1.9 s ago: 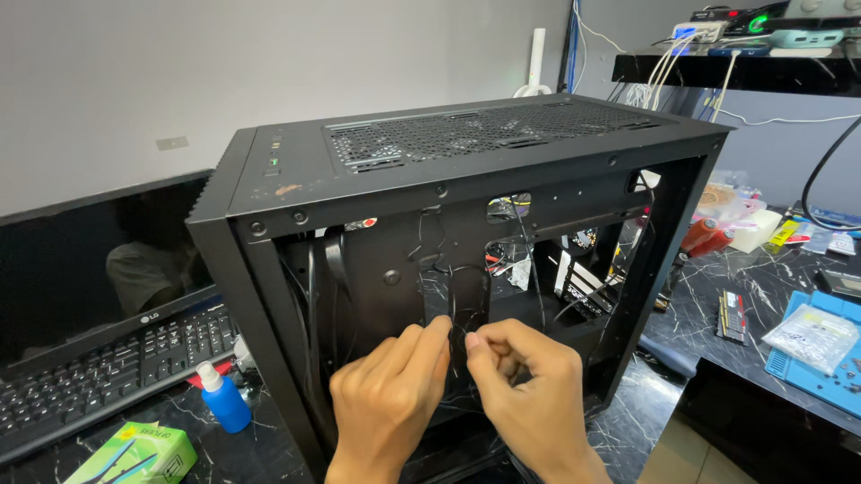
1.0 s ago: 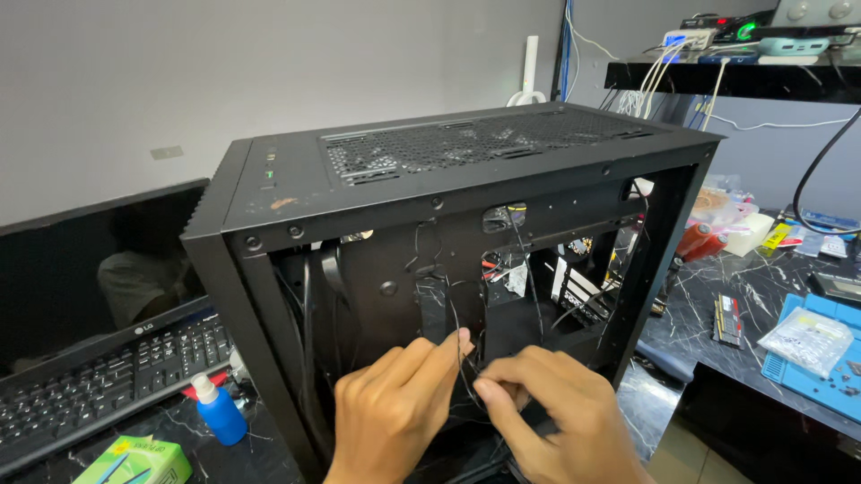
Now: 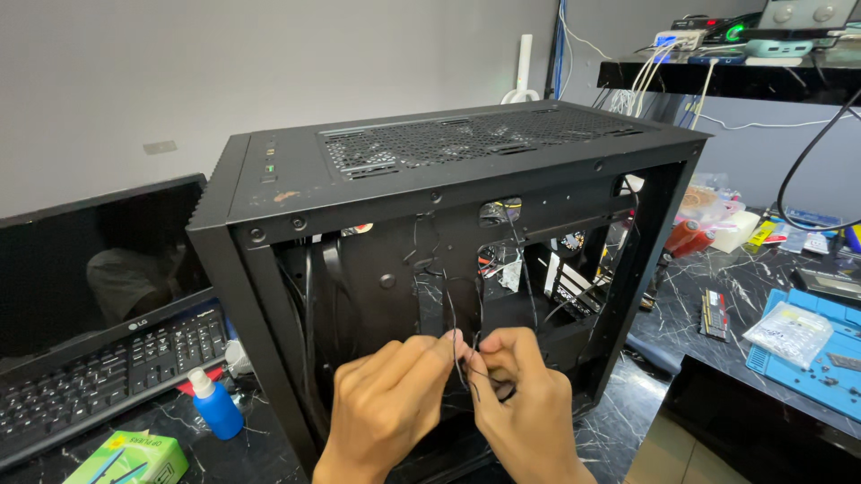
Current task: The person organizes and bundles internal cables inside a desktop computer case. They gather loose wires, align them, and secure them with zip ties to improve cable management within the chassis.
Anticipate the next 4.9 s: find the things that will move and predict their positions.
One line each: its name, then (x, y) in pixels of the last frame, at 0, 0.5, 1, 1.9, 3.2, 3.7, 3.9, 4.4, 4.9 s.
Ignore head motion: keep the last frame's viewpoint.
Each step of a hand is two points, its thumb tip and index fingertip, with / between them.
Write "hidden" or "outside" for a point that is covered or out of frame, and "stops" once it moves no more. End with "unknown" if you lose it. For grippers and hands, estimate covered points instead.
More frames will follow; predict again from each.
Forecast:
thin black twist tie: (464, 371) (466, 379) (469, 336) (492, 365) (471, 370) (455, 368) (455, 360) (462, 352) (449, 356)
left hand: (455, 339)/(449, 356) (447, 366)/(444, 373) (438, 333)/(456, 314) (462, 370)/(469, 327) (432, 355)/(436, 318) (434, 340)/(435, 334) (439, 335)/(435, 328) (431, 341)/(427, 355) (437, 337)/(448, 313)
right hand: (471, 360)/(485, 356) (481, 372)/(497, 370) (483, 343)/(484, 334) (494, 372)/(491, 379) (469, 379)/(495, 410) (464, 365)/(478, 399) (461, 362)/(464, 389) (468, 353)/(489, 388) (473, 351)/(490, 317)

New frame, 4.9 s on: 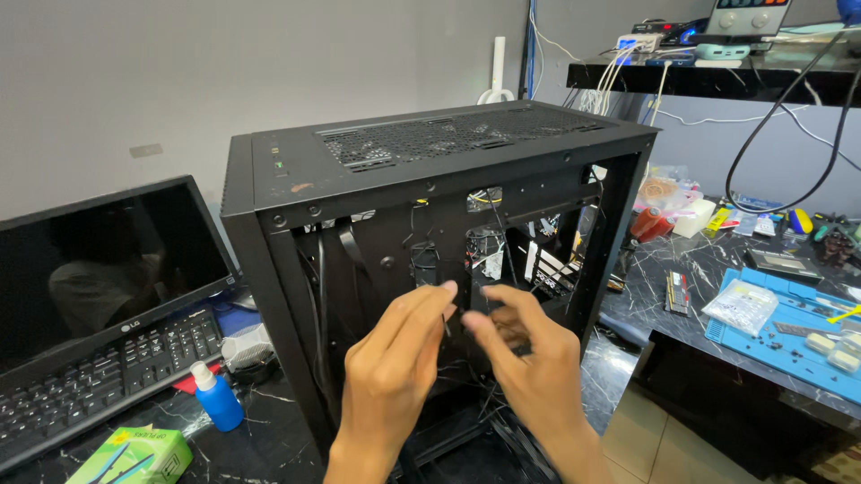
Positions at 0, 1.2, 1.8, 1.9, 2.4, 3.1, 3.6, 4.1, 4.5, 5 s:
thin black twist tie: (451, 323) (467, 298) (464, 291) (461, 292) (451, 339) (459, 332) (468, 349) (499, 384) (462, 337) (460, 339)
left hand: (440, 308)/(449, 285) (441, 292)/(450, 288) (442, 285)/(452, 275) (434, 287)/(448, 277) (430, 334)/(439, 304) (429, 311)/(440, 311) (446, 338)/(452, 337) (463, 364)/(446, 337) (443, 341)/(448, 328) (438, 334)/(443, 320)
right hand: (469, 324)/(482, 294) (486, 296)/(481, 296) (474, 295)/(470, 311) (470, 293)/(468, 314) (466, 351)/(474, 332) (475, 339)/(494, 365) (475, 355)/(492, 377) (519, 366)/(520, 376) (478, 341)/(482, 364) (476, 350)/(488, 381)

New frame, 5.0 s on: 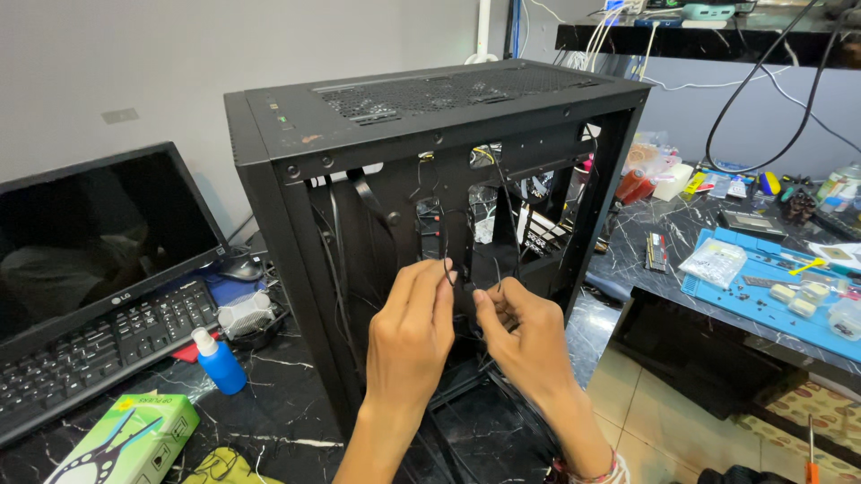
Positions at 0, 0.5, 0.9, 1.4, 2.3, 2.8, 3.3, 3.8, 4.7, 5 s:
thin black twist tie: (464, 284) (516, 321) (508, 350) hidden hidden hidden hidden hidden hidden hidden
black fan hub with cables: hidden hidden hidden (465, 368) (527, 385) (554, 369) (528, 278) (482, 258) (454, 221) (457, 219)
left hand: (446, 278)/(450, 264) (515, 329)/(509, 347) (490, 352)/(478, 384) (457, 368)/(442, 394) (526, 407)/(543, 368) (563, 368)/(579, 322) (495, 324)/(494, 276) (444, 282)/(447, 257) (443, 284)/(456, 245) (447, 270)/(443, 266)
right hand: (478, 296)/(490, 323) (526, 323)/(522, 344) (526, 357)/(525, 359) (472, 347)/(481, 349) (529, 387)/(519, 353) (558, 388)/(550, 366) (537, 300)/(554, 307) (478, 290)/(492, 264) (463, 242)/(474, 229) (460, 239)/(486, 247)

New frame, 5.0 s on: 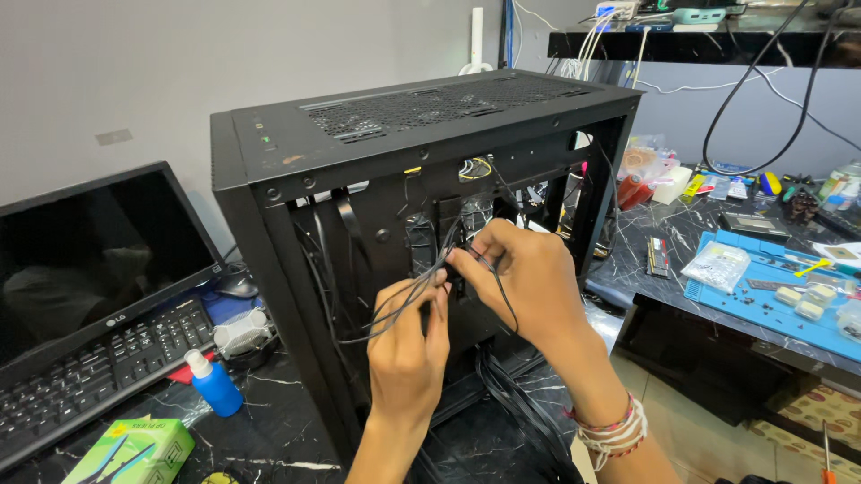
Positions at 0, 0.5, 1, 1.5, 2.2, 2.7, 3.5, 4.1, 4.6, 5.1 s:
thin black twist tie: hidden hidden hidden hidden hidden hidden hidden (468, 281) (474, 282) (459, 303)
black fan hub with cables: (451, 237) (454, 241) (453, 239) (455, 242) (454, 243) (453, 243) (457, 247) (455, 255) stops
left hand: (442, 291)/(438, 287) (445, 282)/(442, 268) (449, 283)/(435, 307) (442, 286)/(456, 282) (453, 282)/(457, 275) (459, 291)/(458, 283) (461, 299)/(458, 293) (426, 290)/(430, 284) (429, 299)/(425, 300) (431, 302)/(435, 290)
right hand: (454, 256)/(482, 264) (456, 272)/(479, 277) (499, 328)/(503, 308) (464, 299)/(480, 298) (464, 293)/(460, 289) (476, 297)/(482, 294) (497, 295)/(488, 296) (487, 306)/(494, 305) (484, 296)/(488, 295) (451, 314)/(464, 309)

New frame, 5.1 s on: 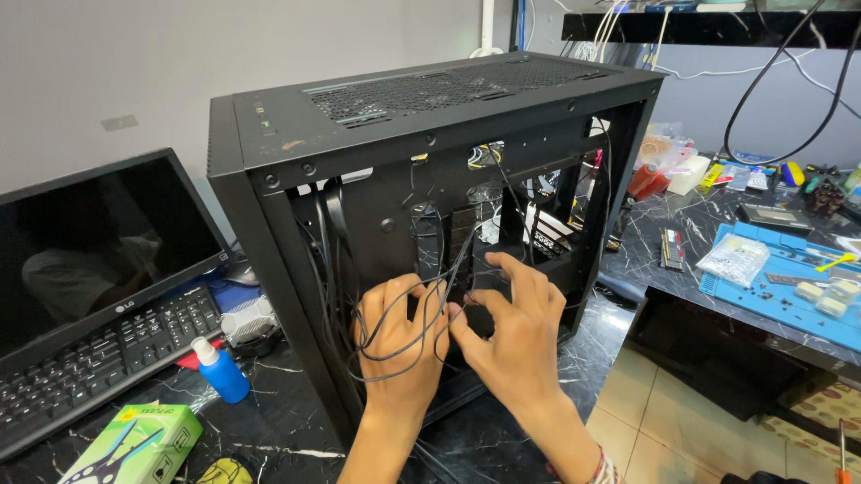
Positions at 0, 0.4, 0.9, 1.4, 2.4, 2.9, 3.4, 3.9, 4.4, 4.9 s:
left hand: (435, 296)/(439, 284) (437, 295)/(437, 286) (447, 308)/(450, 287) (461, 304)/(453, 284) (453, 302)/(460, 299) (456, 309)/(464, 295) (458, 326)/(471, 313) (449, 312)/(454, 310) (452, 310)/(445, 323) (431, 314)/(431, 328)
right hand: (455, 307)/(469, 303) (451, 307)/(472, 305) (460, 310)/(472, 306) (472, 315)/(474, 309) (479, 297)/(468, 294) (472, 301)/(472, 301) (471, 302)/(471, 300) (472, 321)/(464, 305) (459, 313)/(465, 311) (461, 314)/(472, 308)

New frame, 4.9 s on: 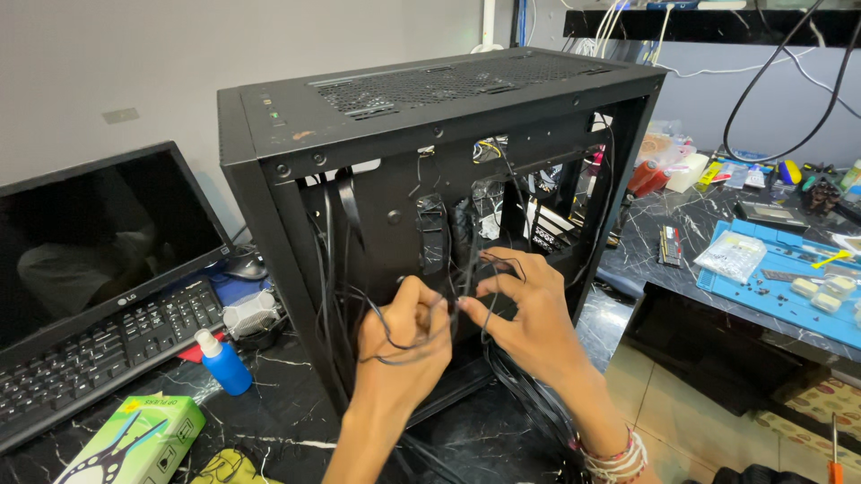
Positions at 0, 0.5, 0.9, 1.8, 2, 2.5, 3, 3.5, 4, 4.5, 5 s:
left hand: (436, 304)/(436, 319) (446, 274)/(469, 290) (472, 276)/(476, 280) (459, 281)/(461, 310) (460, 283)/(457, 311) (455, 281)/(469, 304) (461, 283)/(455, 308) (460, 284)/(451, 312) (443, 296)/(446, 295) (453, 277)/(457, 270) (457, 281)/(467, 281)
right hand: (465, 305)/(476, 300) (465, 294)/(479, 293) (475, 297)/(484, 301) (474, 288)/(481, 306) (483, 285)/(481, 301) (482, 277)/(487, 296) (485, 279)/(473, 294) (477, 275)/(476, 298) (491, 281)/(482, 298) (481, 277)/(483, 295) (473, 287)/(476, 293)

